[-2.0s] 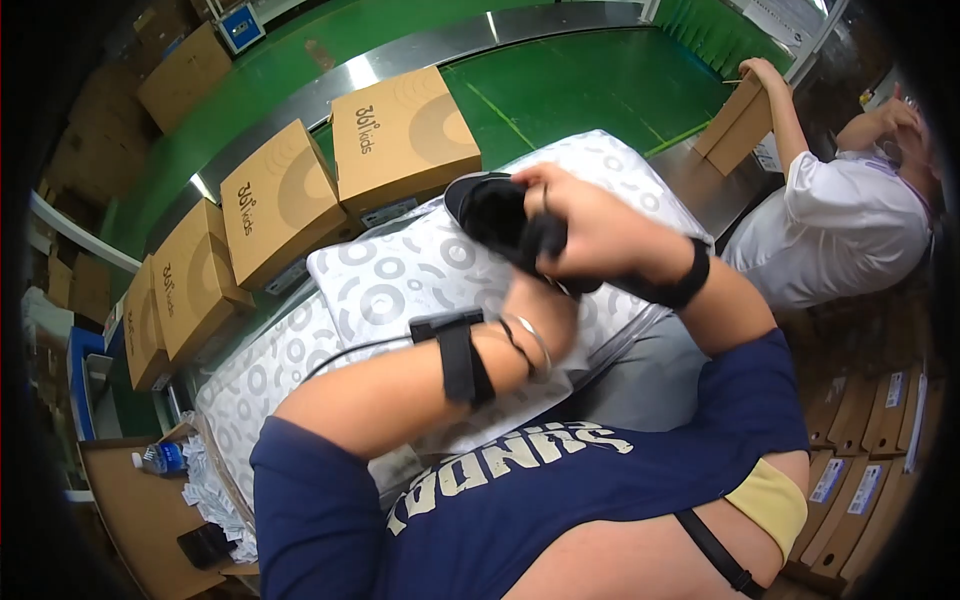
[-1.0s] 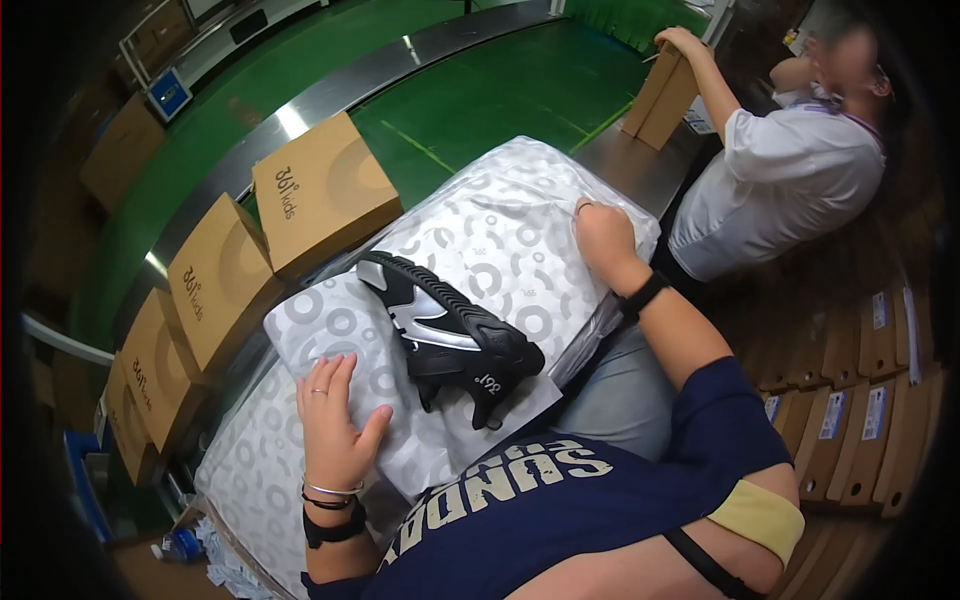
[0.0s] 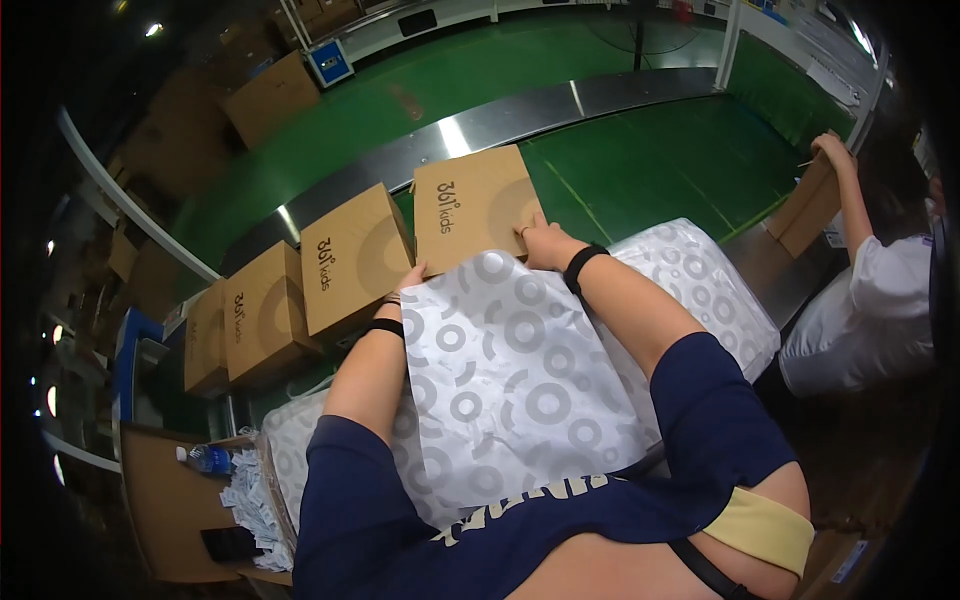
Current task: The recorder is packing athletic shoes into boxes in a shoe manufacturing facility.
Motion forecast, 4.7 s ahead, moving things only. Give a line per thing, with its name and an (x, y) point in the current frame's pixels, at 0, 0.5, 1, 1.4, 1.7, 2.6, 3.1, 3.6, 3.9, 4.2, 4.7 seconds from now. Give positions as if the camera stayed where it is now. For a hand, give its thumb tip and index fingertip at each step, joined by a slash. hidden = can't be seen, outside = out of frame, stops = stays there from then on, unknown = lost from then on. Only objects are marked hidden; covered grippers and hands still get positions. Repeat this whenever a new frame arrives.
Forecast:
white patterned wrapping paper: (502, 375) (502, 375) (502, 375) (502, 375) (502, 375) (524, 367) (452, 275) (458, 240) stops
brown 361 kids shoebox: (474, 207) (485, 191) (502, 193) (504, 180) (486, 204) (483, 219) stops
left hand: (419, 254)/(443, 270) (442, 205)/(455, 210) (445, 230)/(428, 233) (414, 215)/(439, 236) (405, 248)/(448, 274) (473, 409)/(410, 344) (382, 304)/(379, 268) (379, 325)/(357, 289) (239, 447)/(240, 454) (277, 372)/(266, 363) (325, 299)/(311, 289)
right hand: (523, 269)/(517, 223) (520, 250)/(524, 212) (532, 237)/(547, 216) (544, 209)/(574, 174) (520, 240)/(519, 191) (582, 352)/(584, 301) (496, 287)/(492, 243) (509, 329)/(493, 282) (554, 331)/(552, 291) (531, 339)/(534, 306) (508, 287)/(527, 262)

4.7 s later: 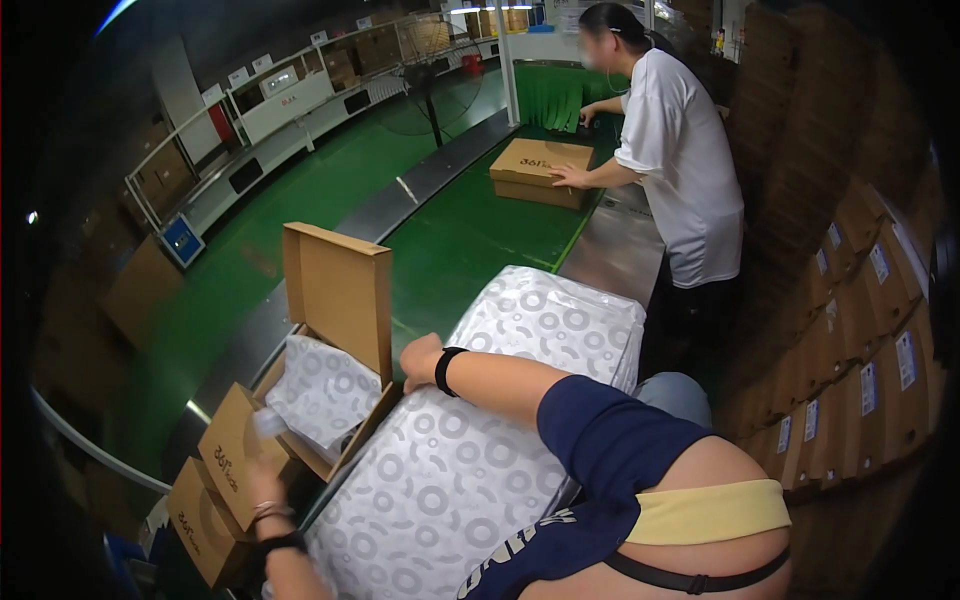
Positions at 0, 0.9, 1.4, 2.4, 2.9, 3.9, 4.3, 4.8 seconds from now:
brown 361 kids shoebox: (330, 364) (346, 374) (361, 361) stops
left hand: (273, 463)/(258, 458) (295, 399)/(282, 392) (357, 377)/(362, 364) (457, 395)/(474, 396) (457, 398)/(476, 396) (459, 399)/(477, 396) (456, 400)/(474, 399) (415, 375)/(425, 370)
right hand: (408, 396)/(415, 369) (639, 381)/(633, 340) (698, 449)/(712, 398) (654, 472)/(646, 447) (657, 470)/(649, 446) (660, 472)/(652, 448) (664, 470)/(658, 446) (674, 431)/(671, 407)

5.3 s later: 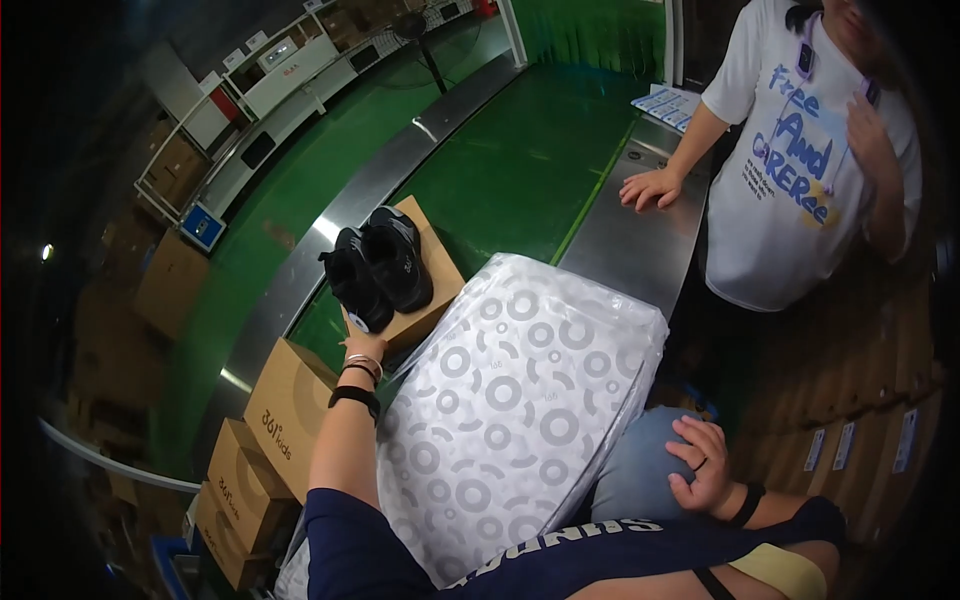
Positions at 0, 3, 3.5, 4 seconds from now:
black and silver sneaker: (355, 285) (388, 536) hidden hidden
white patterned wrapping paper: hidden (437, 534) (421, 474) (437, 442)
left hand: (387, 331)/(368, 332) outside/(334, 595) (410, 557)/(394, 502) (509, 467)/(478, 393)
right hand: (677, 473)/(676, 446) (354, 494)/(353, 472) (423, 419)/(418, 393) (410, 280)/(430, 218)

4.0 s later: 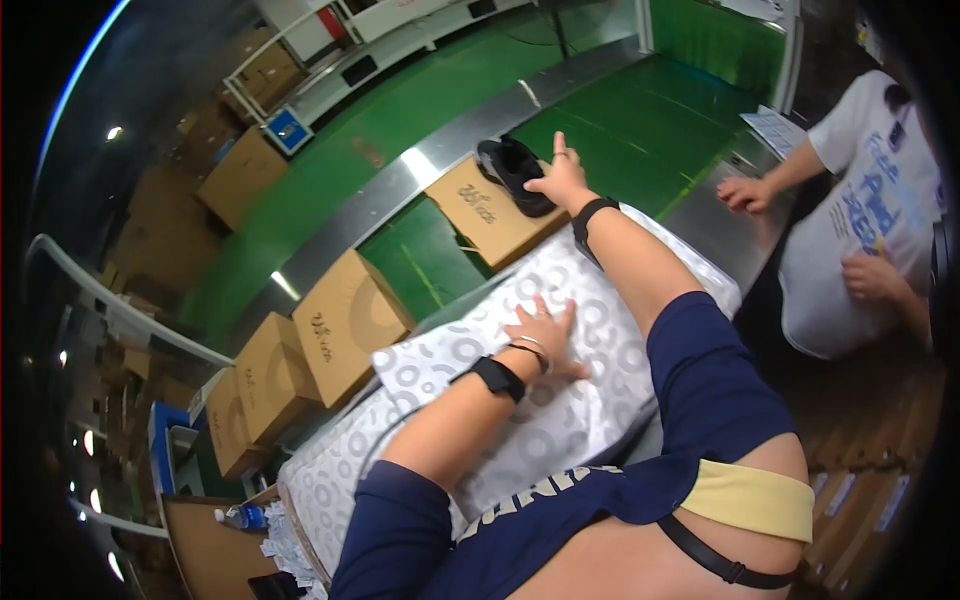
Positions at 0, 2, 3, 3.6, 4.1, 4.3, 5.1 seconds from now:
brown 361 kids shoebox: (498, 207) (498, 207) (428, 234) (444, 213) (431, 233) stops
black and silver sneaker: (516, 174) (530, 375) hidden hidden hidden hidden hidden
white patterned wrapping paper: (502, 352) (468, 391) (482, 375) (482, 375) (471, 381) (475, 401) (376, 275)
left hand: (577, 377)/(562, 305) (471, 428)/(449, 381) (399, 303)/(417, 304) (389, 293)/(421, 298) (422, 353)/(368, 310) (462, 405)/(441, 359) (396, 299)/(375, 296)
right hand: (520, 194)/(547, 147) (651, 277)/(654, 277) (501, 265)/(482, 248) (498, 200)/(514, 207) (504, 320)/(512, 264) (515, 354)/(505, 278) (450, 274)/(452, 248)

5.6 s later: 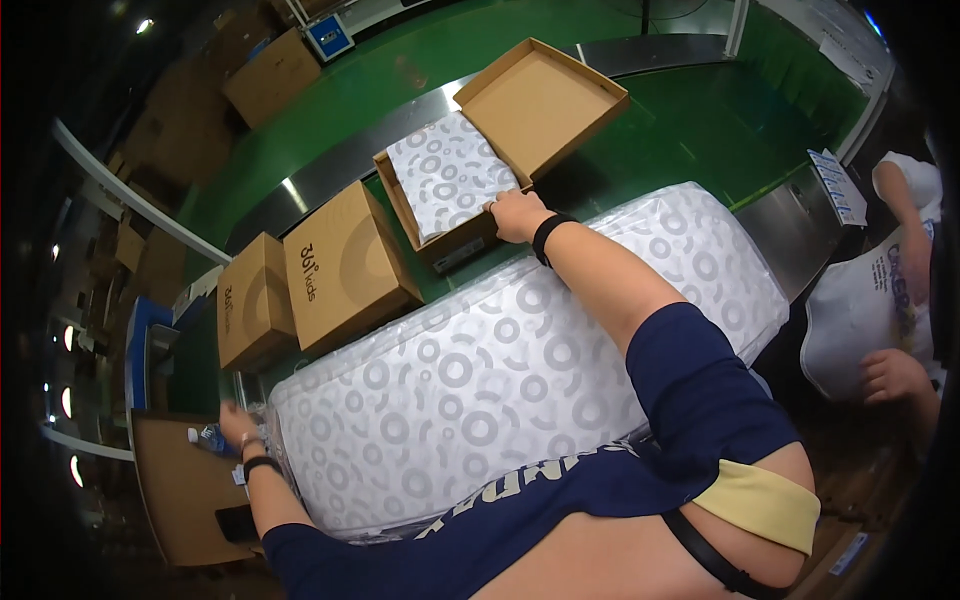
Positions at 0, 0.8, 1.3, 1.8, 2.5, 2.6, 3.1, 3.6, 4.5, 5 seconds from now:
brown 361 kids shoebox: (477, 168) (447, 171) (475, 188) (464, 179) (477, 192) (494, 185) (391, 206) stops
left hand: (235, 406)/(232, 401) (215, 447)/(218, 452) (408, 245)/(387, 238) (426, 207)/(427, 235) (435, 237)/(416, 241) (435, 227)/(412, 230) (464, 284)/(458, 268) (497, 375)/(508, 342) (514, 384)/(525, 358) (502, 445)/(518, 402)
right hand: (502, 223)/(493, 213) (475, 251)/(469, 218) (554, 235)/(560, 221) (513, 190)/(538, 183) (562, 188)/(568, 187) (548, 187)/(552, 186) (712, 431)/(718, 396) unknown

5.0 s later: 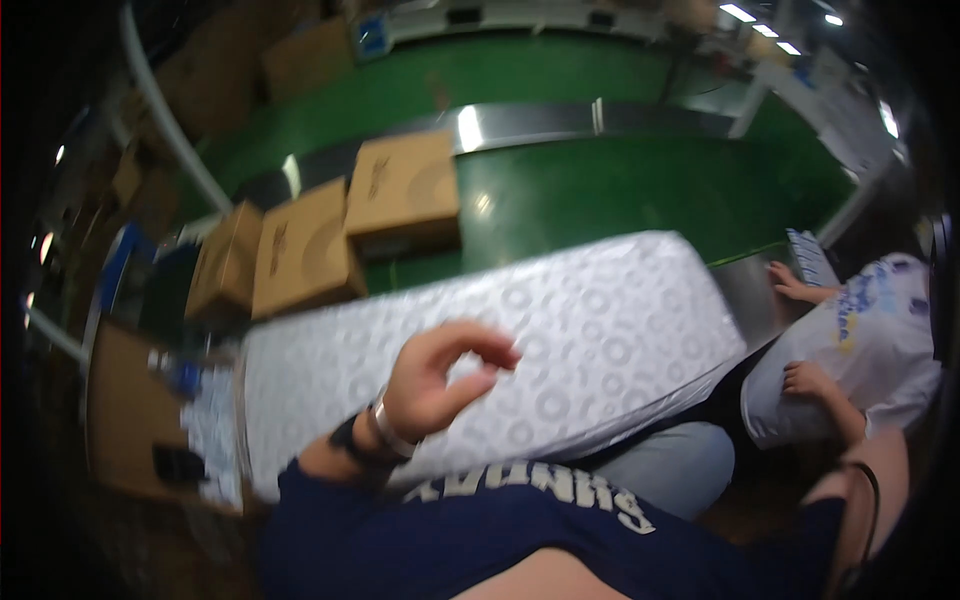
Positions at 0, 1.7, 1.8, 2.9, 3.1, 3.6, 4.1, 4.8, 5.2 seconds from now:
brown 361 kids shoebox: (305, 252) (305, 252) (305, 252) (305, 252) (265, 270) (284, 271) (292, 268) (292, 220) hidden

